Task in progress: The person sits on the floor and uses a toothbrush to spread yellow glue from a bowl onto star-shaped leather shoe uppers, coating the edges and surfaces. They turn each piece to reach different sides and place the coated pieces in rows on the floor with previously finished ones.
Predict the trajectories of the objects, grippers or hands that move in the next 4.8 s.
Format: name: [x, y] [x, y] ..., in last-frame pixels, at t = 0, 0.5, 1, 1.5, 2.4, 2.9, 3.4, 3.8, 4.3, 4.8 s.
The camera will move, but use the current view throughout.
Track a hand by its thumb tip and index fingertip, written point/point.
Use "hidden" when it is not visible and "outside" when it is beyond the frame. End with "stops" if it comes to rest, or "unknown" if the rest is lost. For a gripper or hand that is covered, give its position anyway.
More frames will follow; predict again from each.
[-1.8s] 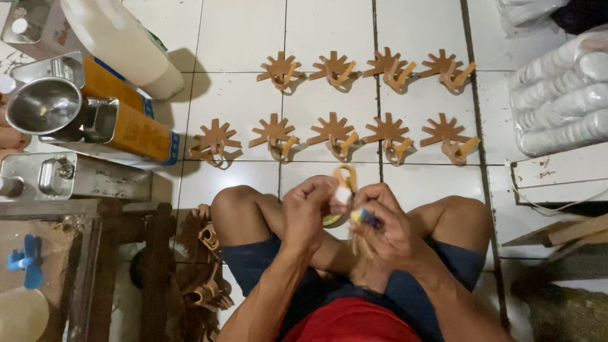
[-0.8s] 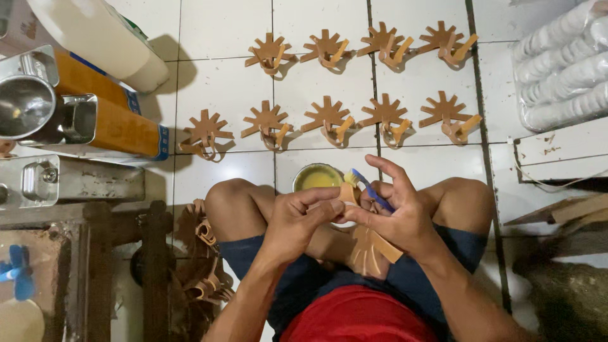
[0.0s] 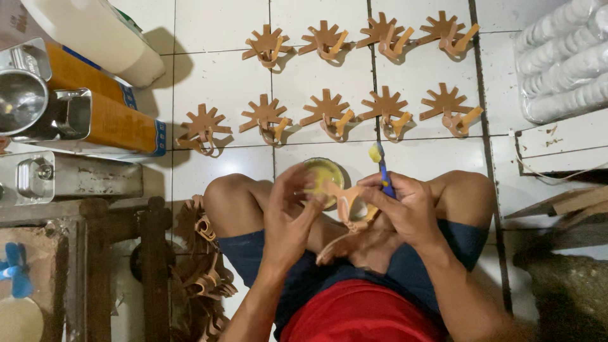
blue toothbrush: [384, 173] [413, 172] [409, 179] [401, 170] [398, 176] [398, 181] [367, 169] [325, 182] [428, 162] [369, 189]
star-shaped tan leather shoe upper: [348, 214] [339, 201] [350, 202] [344, 199] [340, 201] [337, 208] [301, 210] [277, 223] [304, 231] [319, 238]
left hand: [322, 196]/[304, 166] [310, 200]/[308, 181] [327, 213]/[335, 210] [322, 210]/[329, 205] [314, 201]/[327, 202] [319, 208]/[321, 198] [283, 208]/[283, 194] [258, 220]/[255, 204] [301, 200]/[306, 185] [322, 205]/[325, 186]
right hand: [363, 191]/[361, 183] [389, 185]/[390, 165] [377, 194]/[374, 188] [368, 190]/[366, 188] [365, 188]/[366, 191] [368, 199]/[364, 196] [367, 186]/[355, 179] [332, 184]/[335, 186] [443, 182]/[435, 168] [380, 198]/[374, 180]

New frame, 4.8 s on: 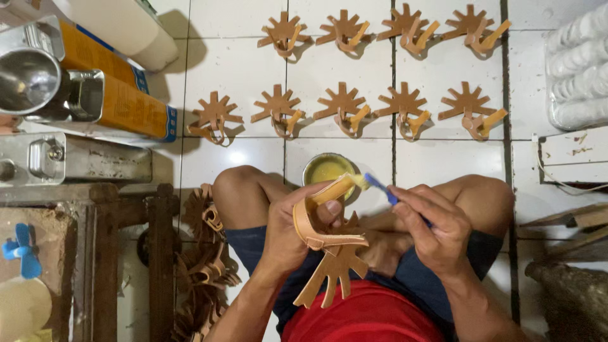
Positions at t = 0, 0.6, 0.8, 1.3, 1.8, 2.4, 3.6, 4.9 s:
blue toothbrush: [384, 190] [445, 154] [423, 182] [386, 198] [408, 167] [401, 192] [402, 209] [334, 179]
star-shaped tan leather shoe upper: [329, 237] [339, 216] [336, 222] [340, 241] [335, 241] [336, 234] [327, 233] [275, 215]
left hand: [334, 204]/[338, 184] [319, 219]/[314, 204] [341, 223]/[346, 200] [335, 227]/[349, 208] [333, 232]/[345, 212] [343, 238]/[351, 209] [317, 219]/[339, 213] [280, 216]/[284, 207]
right hand: [394, 200]/[390, 181] [451, 179]/[447, 163] [439, 196]/[431, 181] [404, 206]/[396, 193] [421, 183]/[415, 173] [415, 206]/[408, 192] [420, 216]/[412, 205] [339, 183]/[340, 182]

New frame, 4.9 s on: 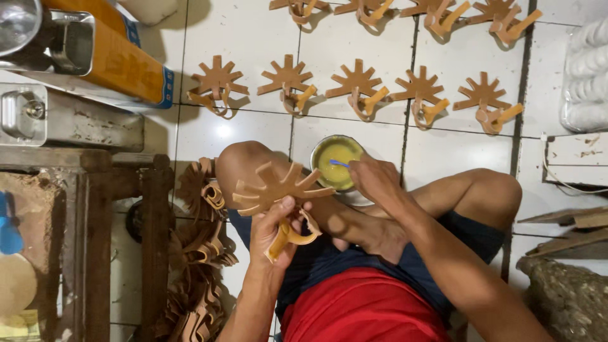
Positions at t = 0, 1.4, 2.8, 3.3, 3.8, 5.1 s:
blue toothbrush: [342, 164] [399, 181] [409, 180] [409, 178] [419, 193] [446, 183]
star-shaped tan leather shoe upper: [281, 198] [337, 215] [337, 198] [336, 197] [332, 190] [323, 179]
left hand: [287, 199]/[291, 190] [352, 219]/[356, 189] [353, 200]/[354, 169] [349, 201]/[348, 172] [336, 181]/[346, 159] [340, 180]/[342, 156]
right hand: [347, 169]/[347, 168] [416, 193]/[410, 178] [424, 196]/[422, 179] [428, 193]/[420, 179] [437, 213]/[435, 199] [461, 205]/[453, 193]

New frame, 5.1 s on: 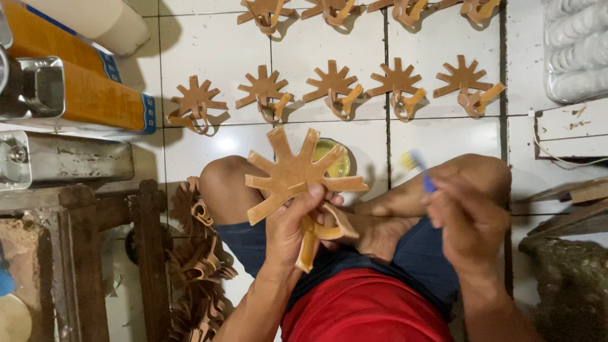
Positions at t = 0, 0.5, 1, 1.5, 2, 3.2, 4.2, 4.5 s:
blue toothbrush: [424, 175] [392, 177] [386, 173] [428, 168] [366, 186] [394, 161] [379, 166] [378, 160]
star-shaped tan leather shoe upper: [299, 185] [295, 183] [298, 182] [301, 182] [280, 183] [213, 80] [199, 15] [202, 18]
left hand: [314, 185]/[317, 160] [302, 174]/[330, 187] [309, 174]/[338, 197] [326, 192]/[324, 175] [323, 193]/[312, 184] [184, 82]/[203, 71] [182, 12]/[201, 18] [219, 42]/[216, 42]
right hand: [441, 196]/[432, 185] [406, 189]/[402, 173] [404, 186]/[396, 173] [441, 186]/[438, 171] [380, 197]/[375, 180] [396, 162]/[395, 158] [376, 172]/[375, 160] [380, 160]/[379, 148]

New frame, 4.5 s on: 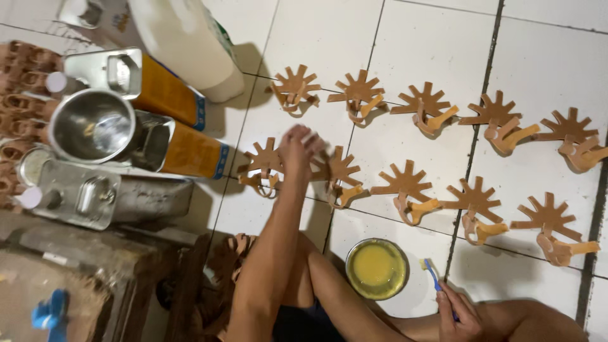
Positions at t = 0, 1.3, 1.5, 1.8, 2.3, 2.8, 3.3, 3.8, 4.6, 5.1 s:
blue toothbrush: [434, 277] [413, 264] [413, 263] [417, 268] [387, 326] [452, 310] [485, 315] [492, 311] [474, 284] [540, 317]
star-shaped tan leather shoe upper: hidden hidden hidden outside outside outside [411, 339] [411, 323] [422, 303] [430, 328]
left hand: [306, 120]/[303, 114] outside outside outside [299, 341]/[301, 323] outside/[407, 339] outside/[417, 329] outside/[421, 329] outside/[429, 328] [383, 339]/[384, 299]
right hand: [437, 278]/[438, 263] [411, 264]/[404, 254] [413, 265]/[404, 256] [416, 269]/[409, 259] [373, 339]/[370, 306] [426, 327]/[417, 313] [440, 324]/[430, 315] [441, 313]/[429, 305] [452, 296]/[436, 280] [463, 314]/[466, 307]

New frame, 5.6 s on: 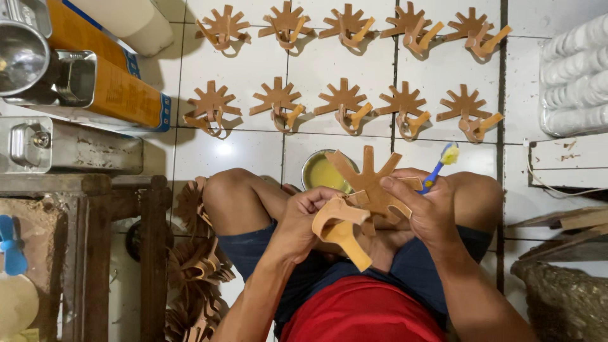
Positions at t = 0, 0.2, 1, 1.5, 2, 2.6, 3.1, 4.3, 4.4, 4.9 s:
blue toothbrush: [436, 170] [427, 167] [337, 178] [404, 167] [373, 181] [396, 150] [380, 190] [386, 189] [400, 186] [469, 154]
star-shaped tan leather shoe upper: [362, 201] [356, 201] [284, 218] [283, 217] [335, 233] [338, 235] [343, 232] [339, 236] [338, 235] [333, 238]
left hand: [337, 202]/[345, 197] [336, 209]/[343, 193] [264, 203]/[264, 190] [256, 199]/[260, 194] [334, 194]/[340, 185] [329, 205]/[330, 186] [327, 229]/[351, 210] [338, 251]/[350, 208] [339, 248]/[349, 207] [336, 251]/[348, 215]
right hand: [389, 185]/[388, 178] [383, 185]/[382, 180] [345, 181]/[341, 176] [411, 170]/[406, 159] [387, 194]/[382, 175] [412, 171]/[407, 155] [400, 203]/[391, 188] [408, 200]/[399, 186] [413, 198]/[405, 185] [476, 179]/[467, 171]

